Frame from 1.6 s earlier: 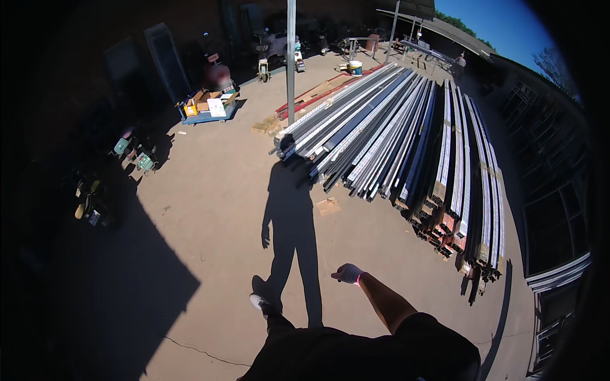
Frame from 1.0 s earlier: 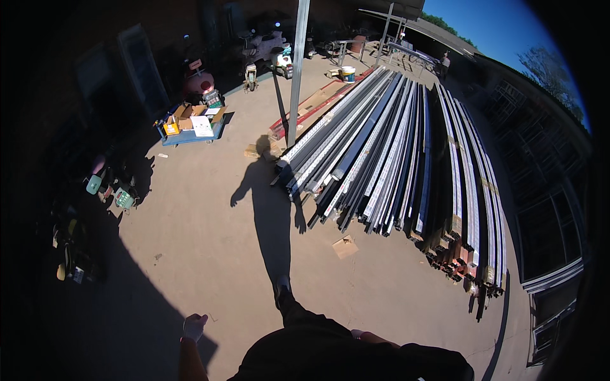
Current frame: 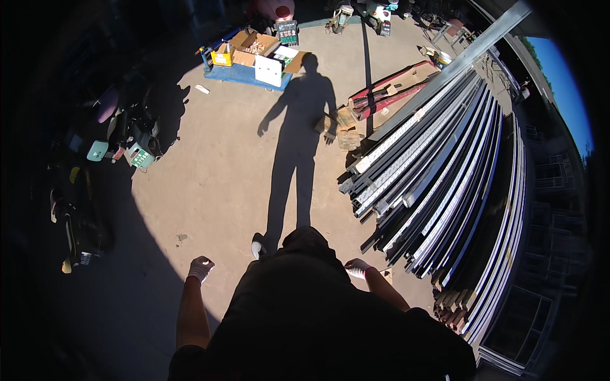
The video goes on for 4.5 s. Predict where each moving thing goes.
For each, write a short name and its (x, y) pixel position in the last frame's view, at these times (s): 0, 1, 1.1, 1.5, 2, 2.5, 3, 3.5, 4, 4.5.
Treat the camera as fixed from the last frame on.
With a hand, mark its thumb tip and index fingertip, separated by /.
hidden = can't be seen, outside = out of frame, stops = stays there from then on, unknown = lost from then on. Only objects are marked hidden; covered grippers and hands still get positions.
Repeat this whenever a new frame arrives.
left hand: (214, 265)/(211, 264) (233, 137)/(231, 137) (234, 118)/(231, 119) (271, 45)/(266, 47) (317, 43)/(316, 46) (342, 23)/(340, 24) (378, 25)/(374, 26) (388, 24)/(386, 24) (406, 16)/(404, 17) (407, 18)/(406, 18)
right hand: (342, 268)/(344, 270) (349, 120)/(350, 125) (348, 128)/(352, 135) (337, 125)/(338, 135) (388, 67)/(390, 73) (390, 63)/(390, 69) (418, 54)/(418, 58) (422, 50)/(422, 53) (423, 50)/(422, 52) (442, 44)/(441, 45)

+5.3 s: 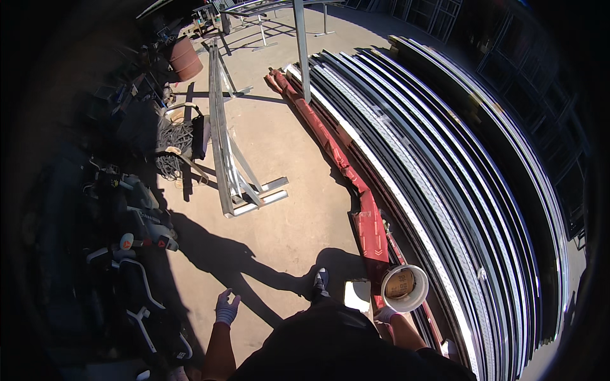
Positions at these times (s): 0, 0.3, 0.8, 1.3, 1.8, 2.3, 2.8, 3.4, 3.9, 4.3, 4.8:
left hand: (238, 297)/(229, 290) (228, 244)/(216, 235) (222, 144)/(214, 138) (223, 123)/(213, 122) (219, 93)/(213, 90) (216, 65)/(211, 62) (219, 52)/(214, 51) (213, 37)/(210, 35) (213, 52)/(210, 55) (211, 52)/(210, 56) (195, 51)/(195, 52)
right hand: (372, 319)/(373, 315) (370, 226)/(369, 225) (354, 206)/(356, 208) (331, 130)/(334, 133) (300, 80)/(302, 82) (291, 83)/(293, 87) (273, 37)/(274, 39) (260, 40)/(262, 43) (243, 34)/(245, 36) (231, 31)/(231, 33) (235, 33)/(236, 34)

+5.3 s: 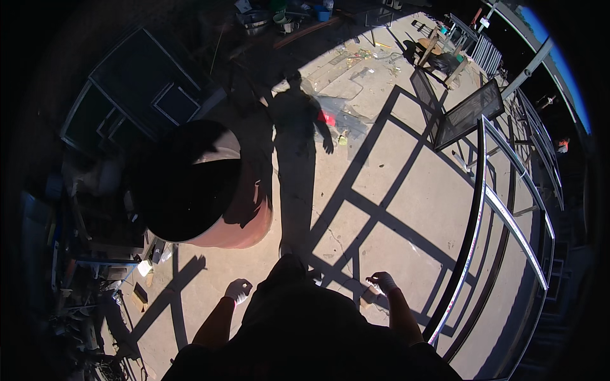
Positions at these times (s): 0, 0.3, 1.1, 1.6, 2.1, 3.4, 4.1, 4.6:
light green roll of plastic film: hidden hidden hidden hidden hidden hidden (290, 0) outside
left hand: (250, 286)/(248, 287) (279, 222)/(277, 223) (310, 145)/(302, 148) (340, 115)/(337, 119) (345, 58)/(345, 59) (288, 11)/(286, 10) outside outside
right hand: (366, 280)/(372, 282) (380, 243)/(385, 251) (410, 168)/(411, 176) (420, 121)/(420, 125) (420, 116)/(419, 119) (405, 69)/(405, 72) (398, 59)/(399, 62) (400, 66)/(400, 69)

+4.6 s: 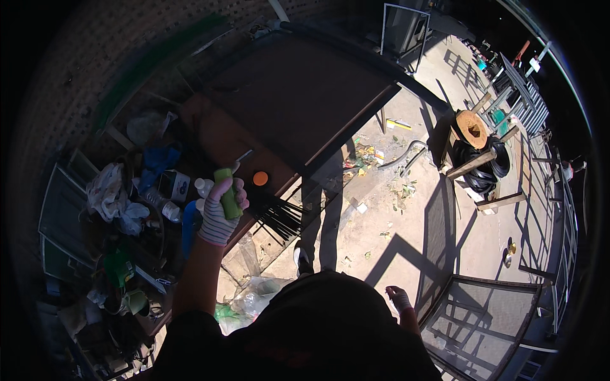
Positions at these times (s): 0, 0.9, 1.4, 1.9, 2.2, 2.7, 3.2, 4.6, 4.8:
light green roll of plastic film: (227, 192) (420, 269) (469, 329) outside outside outside outside hidden hidden
left hand: (226, 181)/(234, 169) (424, 275)/(432, 259) (466, 338)/(472, 331) outside outside outside outside unknown
right hand: (387, 290)/(386, 290) (356, 359)/(352, 358) outside (322, 362)/(317, 356) outside outside outside outside outside

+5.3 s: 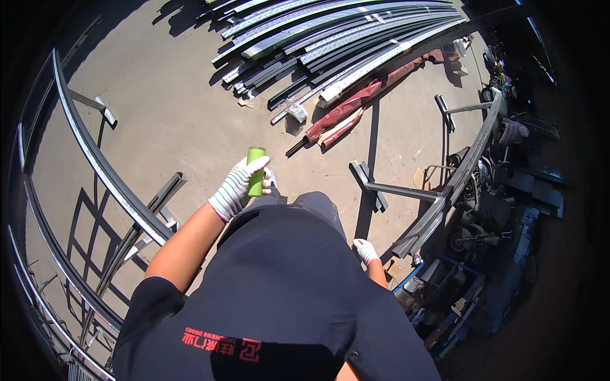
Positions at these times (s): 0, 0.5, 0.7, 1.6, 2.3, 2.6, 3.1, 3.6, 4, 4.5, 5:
light green roll of plastic film: (255, 171) (179, 93) (142, 83) (95, 22) (89, 15) hidden hidden hidden hidden hidden hidden
left hand: (264, 160)/(266, 162) (183, 83)/(185, 84) (150, 73)/(146, 75) (95, 17)/(98, 19) (84, 15)/(88, 15) unknown
right hand: (354, 240)/(352, 243) (340, 159)/(342, 164) (308, 81)/(311, 85) (206, 19)/(210, 24) outside outside outside outside outside unknown

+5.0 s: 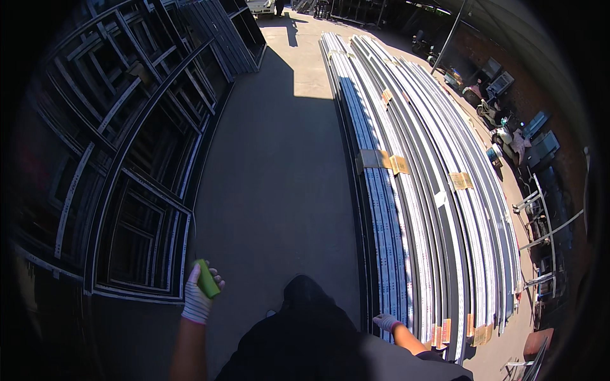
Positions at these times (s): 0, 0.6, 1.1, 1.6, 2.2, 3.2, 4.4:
light green roll of plastic film: (206, 278) (228, 149) (249, 86) (265, 50) (275, 35) (275, 18) (279, 10)
left hand: (196, 266)/(207, 266) (228, 140)/(227, 143) (253, 81)/(251, 86) (268, 45)/(265, 51) (275, 31)/(277, 36) (273, 16)/(278, 17) (281, 9)/(279, 11)
right hand: (372, 319)/(375, 319) (272, 154)/(273, 157) (251, 84)/(255, 90) (270, 50)/(271, 53) (281, 33)/(281, 34) (276, 20)/(277, 16) (278, 11)/(280, 7)

